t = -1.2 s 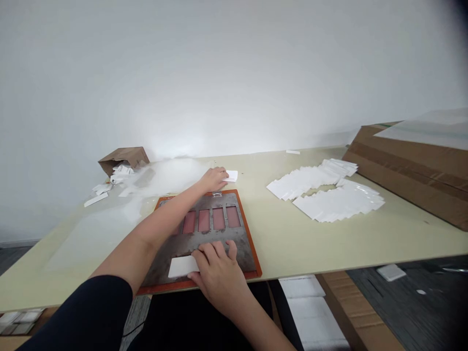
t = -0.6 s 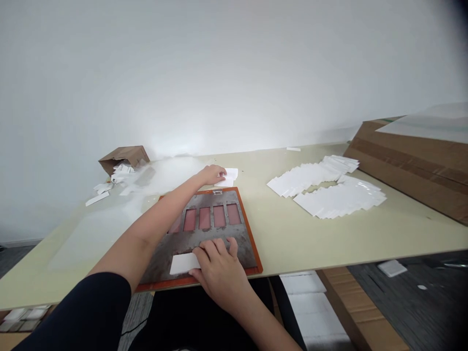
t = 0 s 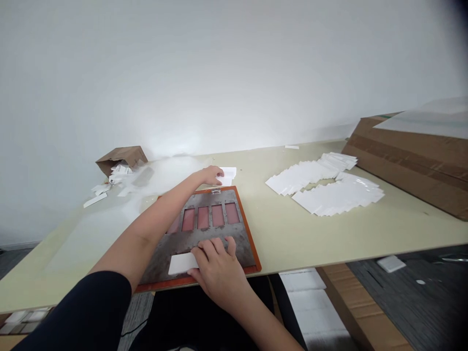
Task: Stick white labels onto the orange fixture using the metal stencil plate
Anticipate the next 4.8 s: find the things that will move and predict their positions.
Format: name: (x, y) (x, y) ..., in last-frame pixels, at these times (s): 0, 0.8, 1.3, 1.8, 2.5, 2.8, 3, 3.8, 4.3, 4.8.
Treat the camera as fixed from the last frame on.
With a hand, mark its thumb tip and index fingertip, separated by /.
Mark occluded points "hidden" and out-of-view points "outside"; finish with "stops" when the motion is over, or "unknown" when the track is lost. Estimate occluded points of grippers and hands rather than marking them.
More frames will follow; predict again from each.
small stack of white labels: (225, 180) (224, 174) (225, 170) (203, 186) (199, 188) (199, 188) (198, 189) (194, 189) stops
white label: hidden hidden hidden hidden hidden hidden (205, 187) (211, 189) (212, 189) (233, 209)
left hand: (222, 182)/(223, 177) (223, 180)/(223, 175) (225, 171)/(224, 168) (203, 187)/(202, 184) (194, 190)/(200, 180) (194, 187)/(199, 180) (194, 185)/(199, 180) (190, 185)/(197, 179) (190, 187)/(196, 180) (188, 184)/(194, 178)
right hand: (190, 271)/(196, 255) (189, 271)/(196, 255) (190, 273)/(193, 252) (211, 181)/(207, 175) (208, 186)/(203, 182) (207, 184)/(205, 184) (211, 181)/(209, 181) (216, 183)/(215, 184) (218, 183)/(217, 182) (234, 201)/(235, 200)

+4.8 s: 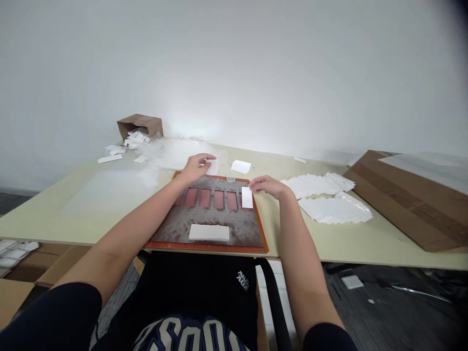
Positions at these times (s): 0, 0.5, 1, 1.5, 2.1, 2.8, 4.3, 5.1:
small stack of white labels: (213, 168) (212, 170) (212, 171) (212, 171) (212, 171) (213, 170) (219, 175) (219, 176)
left hand: (210, 164)/(215, 161) (210, 166)/(216, 163) (210, 168)/(216, 163) (210, 168)/(216, 163) (210, 169)/(216, 164) (210, 168)/(215, 164) (218, 172)/(223, 167) (220, 171)/(226, 169)
right hand: (251, 190)/(249, 189) (250, 193)/(249, 191) (249, 193)/(248, 192) (250, 194)/(249, 192) (247, 196)/(247, 193) (246, 196)/(247, 193) (242, 175)/(241, 173) (230, 174)/(227, 171)

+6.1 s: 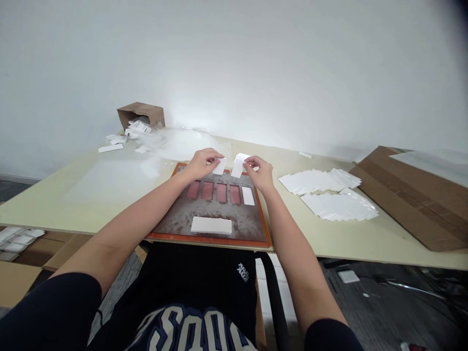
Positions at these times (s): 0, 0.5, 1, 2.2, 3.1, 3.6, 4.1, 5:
white label: (238, 169) (238, 170) (236, 190) (235, 193) stops
left hand: (219, 161)/(225, 160) (218, 160)/(223, 160) (217, 160)/(222, 158) (217, 161)/(223, 158) (217, 161)/(223, 158) (226, 168)/(229, 166) (228, 167)/(230, 164) (217, 160)/(220, 161)
right hand: (245, 164)/(244, 165) (246, 165)/(246, 166) (240, 182)/(239, 181) (238, 187)/(238, 184) (236, 192)/(238, 188) (235, 169)/(232, 165) (234, 168)/(234, 169) (245, 166)/(243, 166)

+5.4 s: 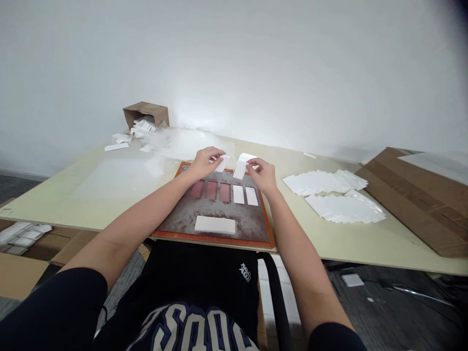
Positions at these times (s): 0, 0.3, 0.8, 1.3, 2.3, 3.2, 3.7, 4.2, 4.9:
small stack of white labels: (222, 165) (221, 164) (222, 166) (222, 166) (222, 166) (222, 166) (222, 166) (222, 165) (206, 166)
white label: (240, 170) (238, 170) (226, 188) (226, 189) (225, 192) stops
left hand: (223, 157)/(226, 156) (223, 157)/(224, 158) (221, 159)/(223, 158) (222, 159)/(224, 159) (221, 159)/(223, 158) (221, 159)/(223, 158) (221, 159)/(223, 158) (222, 158)/(224, 158) (206, 159)/(207, 159)
right hand: (249, 166)/(247, 166) (247, 167)/(245, 166) (232, 180)/(231, 178) (231, 182)/(231, 180) (230, 184)/(230, 181) (225, 191)/(226, 189) (225, 191)/(226, 188) (229, 174)/(229, 170) (213, 161)/(214, 162)

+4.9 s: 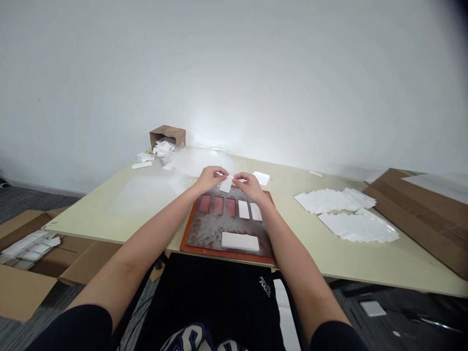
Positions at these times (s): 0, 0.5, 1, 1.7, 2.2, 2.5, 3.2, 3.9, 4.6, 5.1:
small stack of white labels: (227, 183) (226, 185) (226, 186) (226, 184) (227, 184) (226, 184) (223, 184) (221, 189) (219, 201) (219, 202)
white label: hidden hidden hidden hidden hidden hidden (234, 184) (236, 190) (233, 205) (231, 205)
left hand: (228, 177)/(228, 177) (227, 178)/(229, 178) (227, 178)/(228, 180) (225, 178)/(227, 179) (226, 179)/(227, 180) (227, 179)/(229, 179) (224, 178)/(226, 179) (223, 182)/(222, 181) (220, 196)/(220, 193) (221, 197)/(221, 194)
right hand: (234, 179)/(233, 180) (232, 181)/(232, 182) (232, 182)/(232, 183) (232, 181)/(232, 181) (234, 179)/(234, 179) (235, 179)/(232, 175) (241, 180)/(238, 180) (243, 184)/(243, 185) (235, 199)/(237, 196) (235, 199)/(236, 197)

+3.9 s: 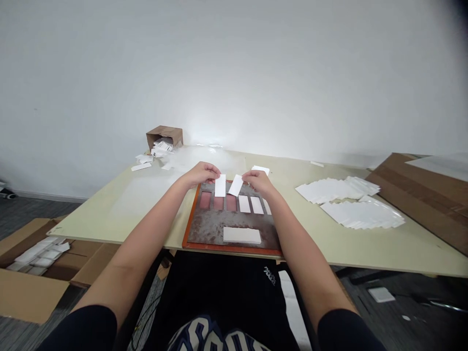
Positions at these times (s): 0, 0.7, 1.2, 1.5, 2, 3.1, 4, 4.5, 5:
small stack of white labels: (220, 185) (219, 197) stops
white label: (235, 185) (233, 200) (231, 200) (232, 201) (232, 202) (232, 203) (231, 203) (231, 203) (231, 209)
left hand: (222, 179)/(220, 177) (220, 192)/(219, 189) (220, 193)/(221, 190) (220, 194)/(220, 191) (221, 195)/(220, 192) (216, 198)/(217, 191) (214, 202)/(215, 194) stops
right hand: (242, 180)/(242, 180) (235, 194)/(237, 191) (234, 195)/(235, 192) (234, 195)/(235, 192) (234, 195)/(235, 193) (233, 197)/(235, 195) (233, 208)/(233, 199) (232, 205)/(233, 197) (215, 205)/(216, 195)

